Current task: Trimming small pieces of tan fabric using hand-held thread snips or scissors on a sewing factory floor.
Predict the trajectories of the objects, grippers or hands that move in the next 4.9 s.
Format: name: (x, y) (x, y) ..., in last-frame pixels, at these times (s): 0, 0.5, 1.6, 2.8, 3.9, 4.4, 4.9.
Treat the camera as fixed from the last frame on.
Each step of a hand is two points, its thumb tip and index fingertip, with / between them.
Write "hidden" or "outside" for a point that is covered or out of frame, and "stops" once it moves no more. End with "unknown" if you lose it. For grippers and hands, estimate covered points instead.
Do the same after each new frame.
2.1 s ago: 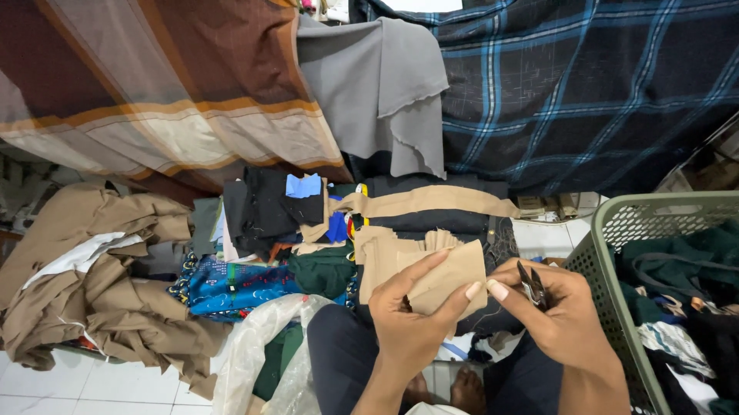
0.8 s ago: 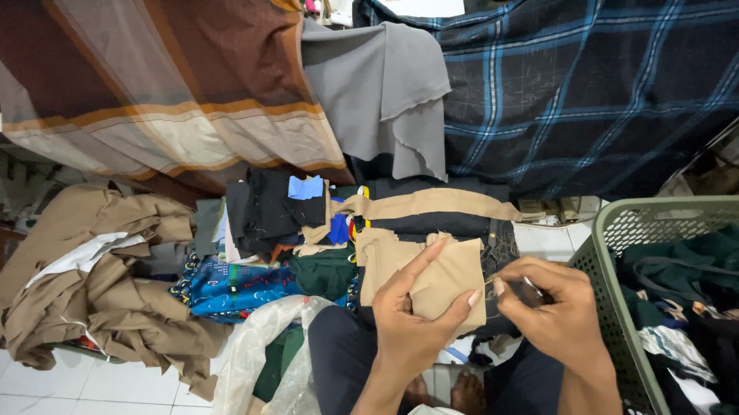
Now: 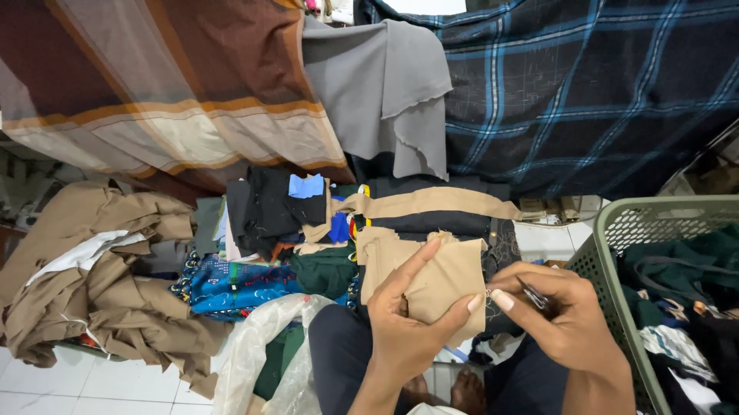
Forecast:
tan fabric piece: (450, 285) (451, 284) (452, 290) (460, 273) (465, 286) (460, 265) (453, 309)
black thread snips: (535, 297) (531, 295) (562, 273) (535, 268) (526, 268) (525, 272) (513, 295)
left hand: (470, 304)/(438, 243) (470, 303)/(442, 240) (471, 321)/(445, 247) (469, 278)/(454, 249) (467, 283)/(454, 250) (462, 284)/(417, 221) (465, 297)/(469, 303)
right hand: (501, 302)/(493, 300) (499, 293)/(495, 289) (555, 268)/(538, 264) (517, 276)/(504, 269) (491, 276)/(495, 256) (492, 277)/(496, 274) (484, 306)/(483, 308)

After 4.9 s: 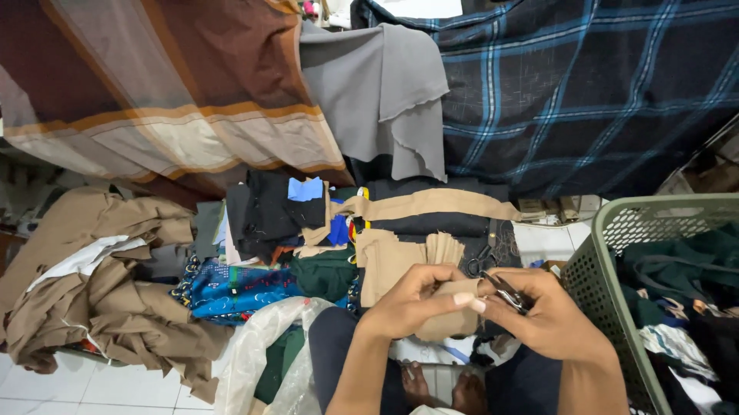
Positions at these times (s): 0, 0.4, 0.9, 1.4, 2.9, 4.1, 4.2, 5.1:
tan fabric piece: (450, 309) (449, 300) (458, 288) (458, 305) (451, 294) (458, 298) (458, 300) (454, 319)
black thread snips: (509, 294) (511, 278) (525, 264) (541, 264) (524, 297) (544, 287) (549, 283) (581, 266)
left hand: (461, 297)/(466, 302) (458, 274)/(460, 267) (474, 291)/(460, 284) (471, 296)/(463, 260) (461, 292)/(468, 282) (474, 290)/(474, 291) (475, 289)/(473, 291) (468, 296)/(469, 295)
right hand: (481, 305)/(479, 308) (478, 288)/(472, 260) (498, 270)/(484, 257) (513, 270)/(503, 249) (483, 294)/(494, 311) (505, 291)/(512, 306) (511, 285)/(517, 300) (537, 262)/(542, 278)

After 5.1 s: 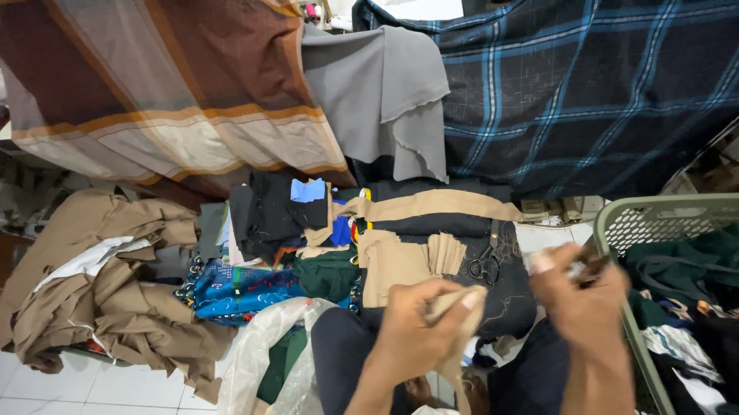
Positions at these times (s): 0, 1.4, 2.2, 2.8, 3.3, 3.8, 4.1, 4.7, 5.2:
tan fabric piece: (458, 323) (463, 305) (468, 314) (458, 309) (443, 296) (467, 305) (465, 311) (456, 295) (456, 293)
black thread snips: (587, 270) (535, 301) (534, 303) (526, 307) (528, 301) (537, 276) (537, 277) (547, 282) (566, 271)
left hand: (472, 300)/(473, 299) (466, 282)/(469, 282) (469, 286)/(472, 286) (456, 275)/(457, 270) (407, 243)/(424, 228) (446, 291)/(437, 250) (467, 300)/(464, 263) (467, 298)/(457, 260) (468, 299)/(457, 257)
right hand: (542, 266)/(547, 282) (488, 301)/(485, 301) (485, 303)/(481, 301) (481, 318)/(475, 311) (482, 313)/(485, 312) (489, 281)/(492, 280) (485, 285)/(492, 284) (501, 284)/(502, 283) (522, 265)/(522, 266)

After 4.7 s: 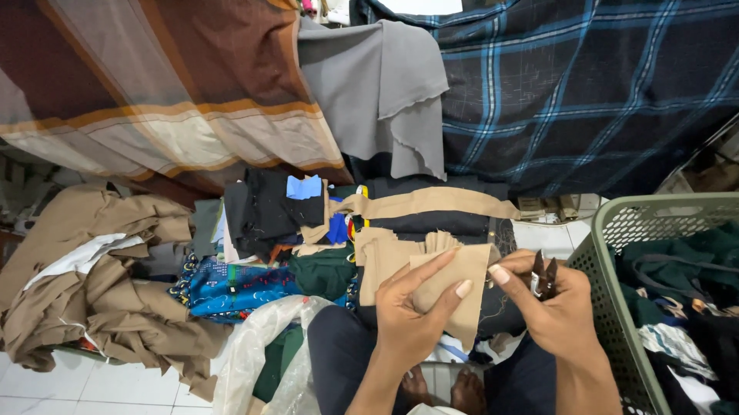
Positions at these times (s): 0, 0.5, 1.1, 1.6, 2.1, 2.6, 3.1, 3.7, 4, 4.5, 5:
tan fabric piece: (453, 290) (452, 288) (446, 288) (448, 287) (451, 289) (445, 281) (453, 289) (457, 290) (457, 290) (466, 296) (472, 301)
black thread snips: (543, 277) (563, 266) (544, 268) (545, 272) (554, 280) (521, 309) (496, 294) (499, 298) (501, 299) (524, 286) (563, 291)
left hand: (464, 293)/(453, 255) (465, 294)/(453, 252) (461, 294)/(446, 248) (464, 295)/(447, 248) (466, 298)/(447, 250) (462, 298)/(439, 246) (467, 307)/(444, 250) (471, 309)/(451, 250) (472, 310)/(452, 251) (483, 316)/(463, 258) (488, 323)/(473, 268)
right hand: (497, 279)/(499, 278) (519, 260)/(518, 261) (511, 275)/(500, 262) (493, 282)/(498, 263) (502, 283)/(508, 258) (534, 300)/(485, 274) (498, 308)/(493, 286) (497, 304)/(494, 285) (498, 303)/(494, 286) (514, 302)/(511, 262) (527, 280)/(530, 271)

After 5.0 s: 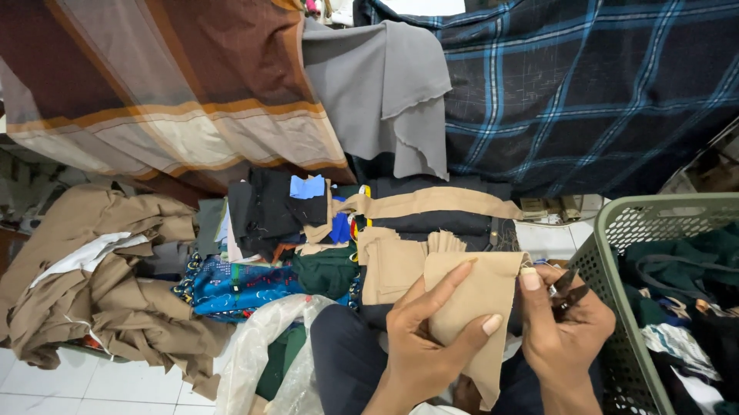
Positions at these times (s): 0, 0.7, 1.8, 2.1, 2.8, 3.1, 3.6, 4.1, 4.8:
tan fabric piece: (473, 302) (470, 306) (470, 307) (470, 307) (461, 299) (464, 304) (435, 277) (451, 272) (480, 267)
black thread snips: (565, 293) (527, 305) (514, 301) (514, 300) (542, 315) (550, 301) (546, 313) (554, 307) (567, 245)
left hand: (489, 324)/(474, 269) (483, 328)/(465, 266) (482, 330)/(464, 267) (484, 330)/(465, 268) (477, 323)/(456, 261) (477, 326)/(459, 266) (456, 301)/(428, 238) (471, 310)/(441, 232) (483, 341)/(485, 280)
right hand: (529, 281)/(532, 273) (535, 316)/(516, 286) (524, 307)/(511, 289) (522, 306)/(512, 288) (530, 322)/(522, 317) (510, 289)/(529, 258) (500, 308)/(508, 288) (518, 317)/(502, 299) (524, 244)/(522, 231)

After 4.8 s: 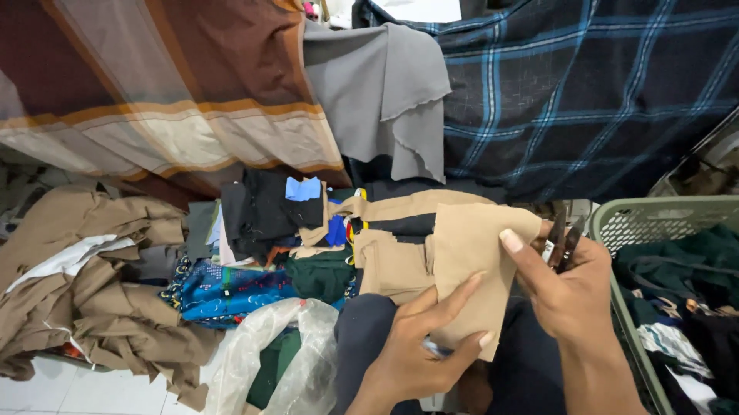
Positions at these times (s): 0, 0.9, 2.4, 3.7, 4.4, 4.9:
tan fabric piece: (476, 267) (462, 293) (445, 194) (451, 199) stops
black thread snips: (560, 246) (546, 335) (530, 231) (529, 236) stops
left hand: (480, 339)/(482, 280) (439, 278)/(448, 259) (492, 215)/(457, 157) (506, 217)/(443, 137) (507, 215)/(439, 138) (509, 216)/(447, 141)
right hand: (518, 244)/(516, 232) (505, 330)/(495, 323) (551, 242)/(523, 218) (544, 246)/(519, 235) stops

